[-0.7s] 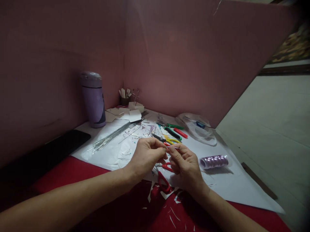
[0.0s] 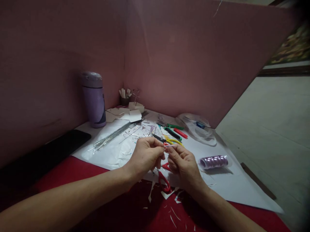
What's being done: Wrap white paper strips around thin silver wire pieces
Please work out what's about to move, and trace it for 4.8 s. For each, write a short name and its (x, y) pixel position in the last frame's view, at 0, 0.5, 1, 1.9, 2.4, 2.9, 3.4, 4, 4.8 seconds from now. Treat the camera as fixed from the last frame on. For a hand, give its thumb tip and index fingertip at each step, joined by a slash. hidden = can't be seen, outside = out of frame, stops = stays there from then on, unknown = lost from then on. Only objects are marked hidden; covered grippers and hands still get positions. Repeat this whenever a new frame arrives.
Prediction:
thin wire with paper strip and lilac thread wrapping: (169, 146) (161, 152) (171, 147) (165, 152) (165, 152) (167, 152) (169, 152) stops
left hand: (166, 150)/(165, 151) (157, 149)/(161, 153) (166, 151)/(168, 153) (160, 155)/(163, 158) (160, 154)/(163, 157) (160, 156)/(164, 159) (160, 157)/(166, 161) (161, 158)/(168, 163) (160, 156)/(166, 159)
right hand: (169, 146)/(168, 152) (162, 160)/(159, 166) (170, 145)/(169, 150) (170, 173)/(163, 176) (170, 173)/(164, 176) (170, 160)/(167, 163) (170, 147)/(169, 152) (170, 149)/(168, 153) (168, 173)/(163, 180)

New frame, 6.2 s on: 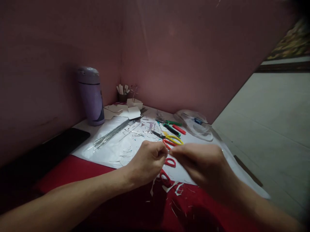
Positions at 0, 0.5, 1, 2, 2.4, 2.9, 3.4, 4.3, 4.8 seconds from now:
thin wire with paper strip and lilac thread wrapping: (169, 153) (168, 152) (172, 150) (173, 150) (169, 161) (172, 153) (177, 160) (172, 153) (167, 159)
left hand: (162, 155)/(167, 162) (162, 153)/(166, 160) (165, 151)/(169, 156) (174, 159)/(172, 158) (160, 162)/(167, 167) (164, 159)/(168, 161) (168, 163)/(174, 168) (168, 158)/(171, 160) (163, 162)/(168, 168)
right hand: (175, 156)/(172, 162) (171, 175)/(171, 189) (168, 160)/(167, 168) (169, 156)/(171, 161) (179, 162)/(180, 173) (174, 170)/(175, 178) (172, 153)/(172, 155) (171, 152)/(172, 155) (178, 164)/(177, 173)

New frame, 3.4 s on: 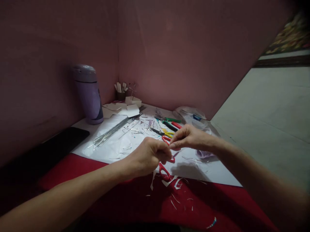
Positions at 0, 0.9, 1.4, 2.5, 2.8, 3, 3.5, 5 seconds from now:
thin wire with paper strip and lilac thread wrapping: (175, 155) (171, 149) (166, 155) (170, 146) (168, 146) (170, 150) (172, 151) (174, 149)
left hand: (167, 158)/(173, 162) (166, 153)/(170, 156) (163, 158)/(167, 163) (166, 154)/(167, 155) (164, 152)/(166, 154) (164, 155)/(168, 158) (167, 156)/(171, 160) (167, 154)/(167, 158)
right hand: (171, 148)/(171, 151) (170, 148)/(171, 151) (177, 159)/(176, 167) (167, 157)/(165, 163) (168, 169)/(164, 176) (169, 175)/(172, 188) (171, 176)/(173, 187) (173, 171)/(172, 181)

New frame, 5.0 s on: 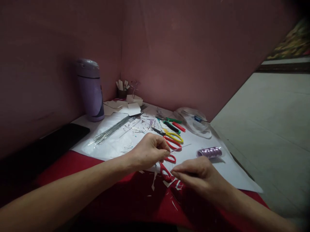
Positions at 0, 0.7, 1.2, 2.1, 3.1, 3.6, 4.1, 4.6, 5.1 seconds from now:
thin wire with paper strip and lilac thread wrapping: (176, 150) (173, 159) (175, 158) (180, 163) (175, 153) (174, 148) (176, 150) (174, 144) (174, 143)
left hand: (169, 155)/(169, 158) (166, 159)/(169, 165) (164, 159)/(167, 165) (169, 164)/(172, 169) (167, 156)/(169, 158) (169, 152)/(170, 155) (173, 155)/(172, 158) (172, 149)/(171, 151) (171, 147)/(172, 149)
right hand: (175, 171)/(174, 182) (182, 163)/(179, 170) (181, 172)/(181, 183) (178, 147)/(176, 152) (174, 176)/(172, 186) (169, 163)/(167, 172) (170, 151)/(169, 155) (179, 148)/(170, 148) (170, 148)/(169, 147)

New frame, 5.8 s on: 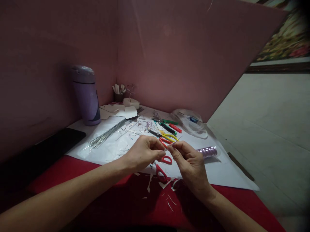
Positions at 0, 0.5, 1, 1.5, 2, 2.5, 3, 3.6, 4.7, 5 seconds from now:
thin wire with paper strip and lilac thread wrapping: (172, 144) (174, 144) (172, 145) (168, 147) (176, 154) (173, 157) (165, 154) (168, 156) (163, 158) (171, 151)
left hand: (167, 153)/(166, 155) (169, 153)/(168, 156) (167, 151)/(165, 156) (161, 150)/(165, 153) (166, 157)/(170, 161) (162, 158)/(167, 163) (160, 155)/(164, 160) (161, 157)/(165, 162) (160, 159)/(162, 165) (167, 156)/(166, 159)
right hand: (170, 148)/(170, 153) (171, 149)/(171, 154) (170, 149)/(169, 154) (165, 152)/(162, 154) (176, 137)/(176, 141) (174, 143)/(172, 148) (171, 155)/(167, 161) (172, 149)/(169, 152) (171, 159)/(171, 168) (168, 158)/(167, 162)

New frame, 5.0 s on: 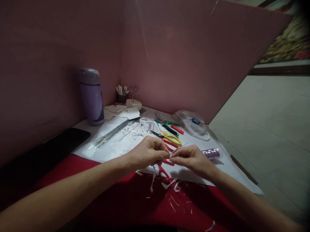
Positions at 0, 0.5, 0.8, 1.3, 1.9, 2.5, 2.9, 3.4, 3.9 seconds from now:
thin wire with paper strip and lilac thread wrapping: (173, 151) (179, 161) (179, 159) (171, 147) (174, 149) (176, 149) (180, 168) (172, 153) (172, 149)
left hand: (170, 156)/(169, 159) (173, 165)/(172, 168) (176, 163)/(171, 165) (168, 152)/(167, 156) (171, 154)/(169, 157) (170, 154)/(170, 157) (170, 166)/(173, 171) (166, 157)/(169, 162) (166, 153)/(167, 158)
right hand: (170, 159)/(169, 162) (173, 150)/(173, 152) (174, 155)/(175, 157) (168, 168)/(166, 174) (170, 164)/(170, 166) (172, 159)/(171, 161) (174, 148)/(172, 151) (170, 171)/(166, 176) (166, 173)/(165, 179)

